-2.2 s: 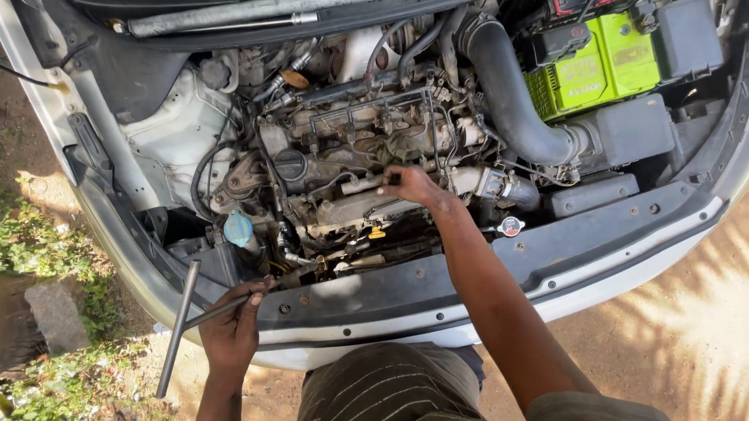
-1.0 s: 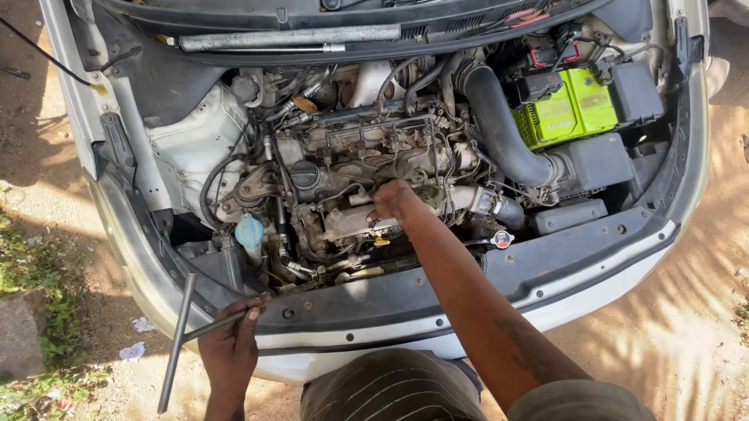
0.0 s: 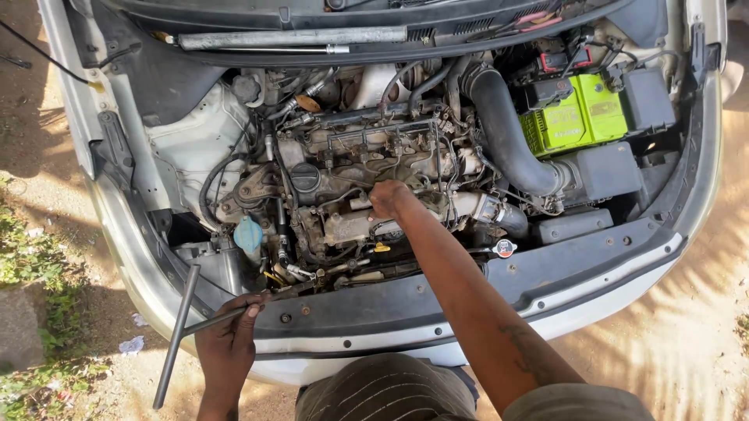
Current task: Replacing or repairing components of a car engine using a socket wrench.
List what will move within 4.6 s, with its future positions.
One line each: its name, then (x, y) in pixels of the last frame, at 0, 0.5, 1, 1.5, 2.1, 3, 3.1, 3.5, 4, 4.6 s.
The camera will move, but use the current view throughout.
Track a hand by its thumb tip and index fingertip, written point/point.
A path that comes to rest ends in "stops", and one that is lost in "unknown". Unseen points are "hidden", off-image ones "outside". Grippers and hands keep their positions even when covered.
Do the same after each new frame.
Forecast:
metal T-handle socket wrench: (201, 326) (193, 325) (218, 323) (305, 378) (203, 373) (296, 142) (291, 131) (291, 136) (336, 137) (336, 139)
dark olive-green rag: (415, 189) (445, 192) (567, 315) (562, 321) (341, 219) (465, 300) (465, 299) (455, 300) stops
left hand: (255, 304)/(258, 297) (252, 306)/(256, 300) (275, 302)/(280, 297) (270, 400)/(282, 397) (268, 337)/(275, 331) (326, 151)/(330, 145) (326, 146)/(328, 140) (324, 148)/(327, 144) (352, 159)/(357, 155) (362, 158)/(347, 125)
right hand: (381, 213)/(390, 211) (496, 180)/(493, 180) (612, 316)/(597, 315) (596, 335)/(601, 320) (373, 253)/(360, 250) (471, 334)/(459, 324) (469, 334)/(458, 323) (462, 335)/(447, 322) (455, 336)/(442, 325) (452, 336)/(440, 325)

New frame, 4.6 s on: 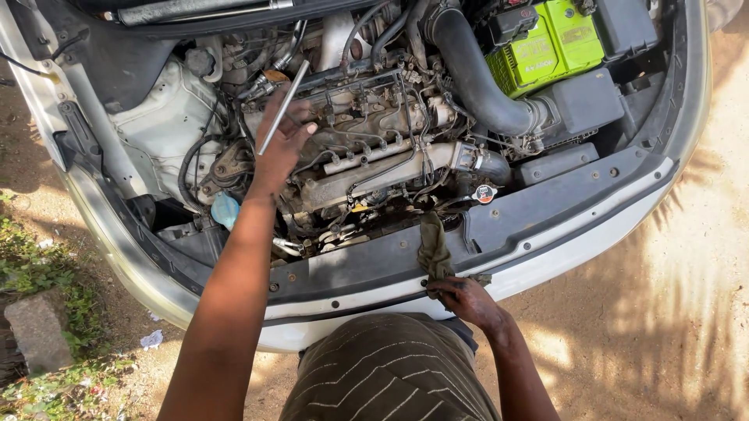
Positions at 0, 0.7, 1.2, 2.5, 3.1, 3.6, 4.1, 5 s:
metal T-handle socket wrench: (287, 110) (290, 107) (288, 92) (309, 107) (299, 86) (305, 102) stops
left hand: (316, 125)/(296, 95) (309, 112)/(314, 103) (311, 109)/(312, 103) (317, 113)/(317, 114) (319, 117)/(315, 115) (319, 116)/(317, 111) (313, 123)/(314, 120) (312, 125)/(307, 121)
right hand: (440, 295)/(427, 285) (438, 279)/(439, 254) (447, 282)/(446, 256) (319, 119)/(319, 104) (302, 105)/(282, 77) (305, 112)/(299, 93) (286, 94)/(261, 73) (310, 104)/(289, 100)

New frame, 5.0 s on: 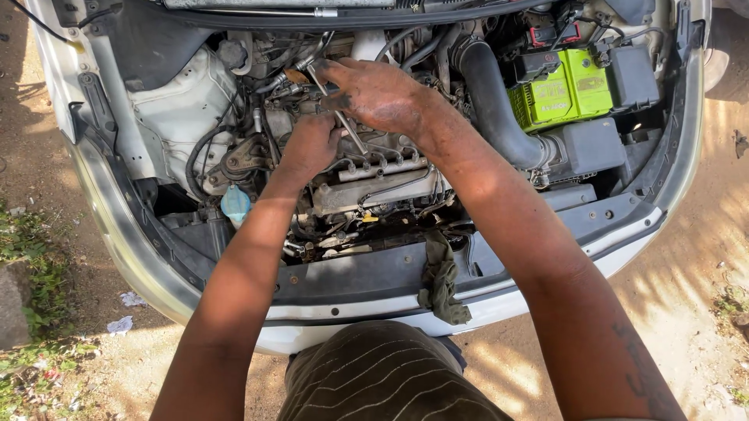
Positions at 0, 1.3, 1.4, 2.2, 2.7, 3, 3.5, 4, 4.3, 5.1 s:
metal T-handle socket wrench: (337, 111) (331, 112) (326, 114) (327, 112) (324, 115) (323, 94) (320, 98) (320, 92) (318, 94) (279, 117)
left hand: (340, 131)/(336, 127) (341, 133)/(341, 134) (342, 133)/(342, 134) (343, 136)/(341, 125) (304, 149)/(304, 115) (317, 105)/(303, 82) (343, 109)/(317, 106) (342, 111)/(317, 104) (339, 113)/(320, 105) (297, 159)/(298, 148)
right hand: (346, 111)/(327, 105) (342, 122)/(320, 110) (338, 117)/(332, 111) (329, 126)/(329, 106) (323, 134)/(333, 105) (318, 124)/(325, 100) (329, 109)/(332, 97) (329, 110)/(335, 96) (331, 115)/(334, 101) (266, 139)/(281, 108)

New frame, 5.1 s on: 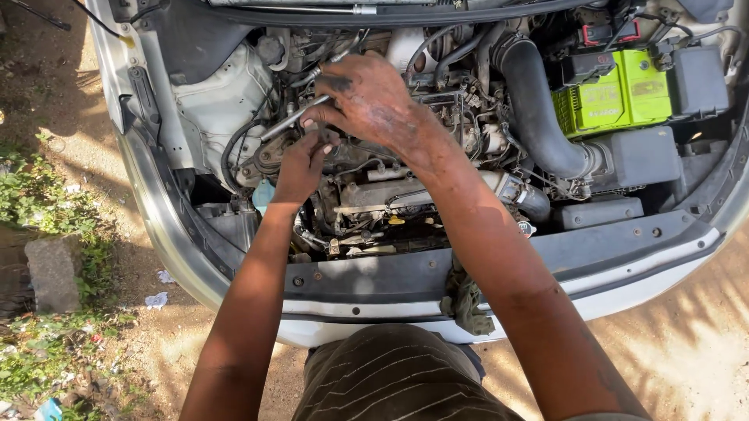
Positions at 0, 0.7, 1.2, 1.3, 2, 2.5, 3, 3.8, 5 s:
metal T-handle socket wrench: (321, 103) (330, 128) (329, 132) (331, 132) (337, 134) (331, 137) (355, 144) (402, 194) (396, 189)
left hand: (332, 146)/(335, 135) (337, 159)/(340, 151) (336, 159)/(340, 150) (338, 160)/(340, 147) (298, 339)/(290, 323) (209, 372)/(204, 355) (184, 368)/(188, 349) (215, 296)/(231, 281) (396, 196)/(406, 188)
right hand: (308, 125)/(326, 94) (338, 141)/(339, 122) (337, 135)/(337, 120) (336, 133)/(332, 125) (351, 131)/(334, 121) (334, 170)/(325, 103) (340, 166)/(358, 112) (395, 205)/(405, 178) (389, 214)/(392, 177)

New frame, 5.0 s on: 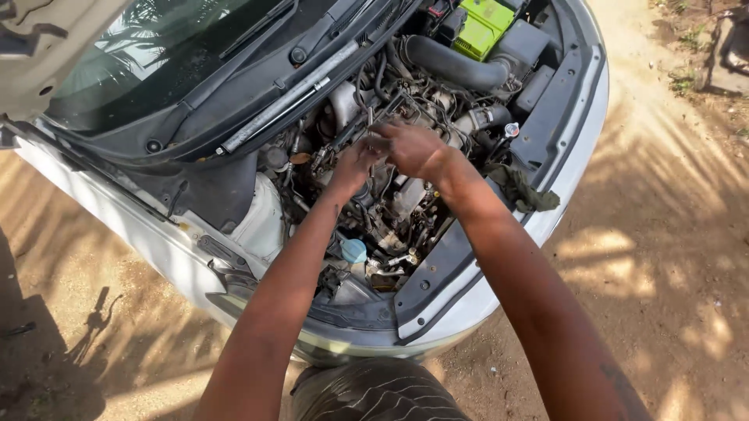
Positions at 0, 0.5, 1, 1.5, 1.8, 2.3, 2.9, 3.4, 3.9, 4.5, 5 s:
metal T-handle socket wrench: (373, 143) (378, 138) (378, 144) (384, 144) (386, 143) (381, 148) (384, 148) (390, 147) (391, 154) stops
left hand: (377, 151)/(377, 145) (375, 158)/(376, 150) (378, 161)/(382, 151) (385, 162)/(385, 153) (385, 163)/(384, 155) (388, 163)/(388, 154) (390, 166)/(390, 154) stops
right hand: (386, 155)/(365, 130) (376, 143)/(372, 146) (384, 153)/(372, 155) (393, 149)/(378, 150) (395, 148)/(379, 150) (386, 149)/(386, 138) (386, 151)/(386, 140) (400, 143)/(383, 137) (398, 146)/(386, 140) (392, 156)/(381, 142) (396, 160)/(381, 142)

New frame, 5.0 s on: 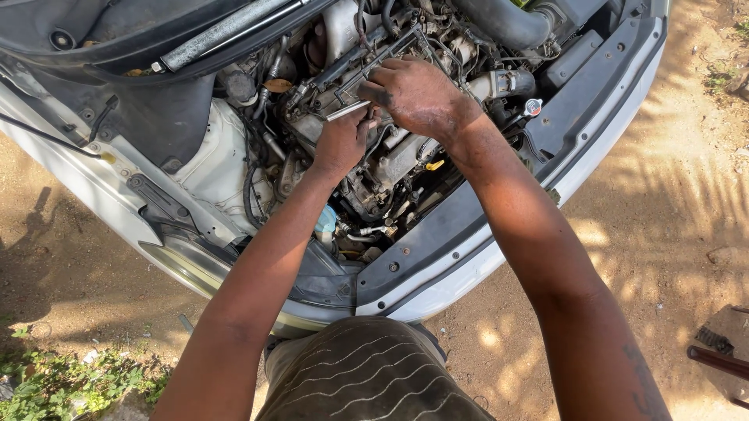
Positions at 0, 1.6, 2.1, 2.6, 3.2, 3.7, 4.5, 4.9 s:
metal T-handle socket wrench: (367, 104) hidden hidden hidden (382, 95) (375, 101) (379, 109) (380, 105)
right hand: (379, 113)/(364, 86) (560, 32)/(570, 12) (642, 64)/(650, 50) (686, 69)/(691, 57) (417, 111)/(406, 104) (389, 106)/(388, 88) (405, 119)/(384, 97) (383, 118)/(368, 92)

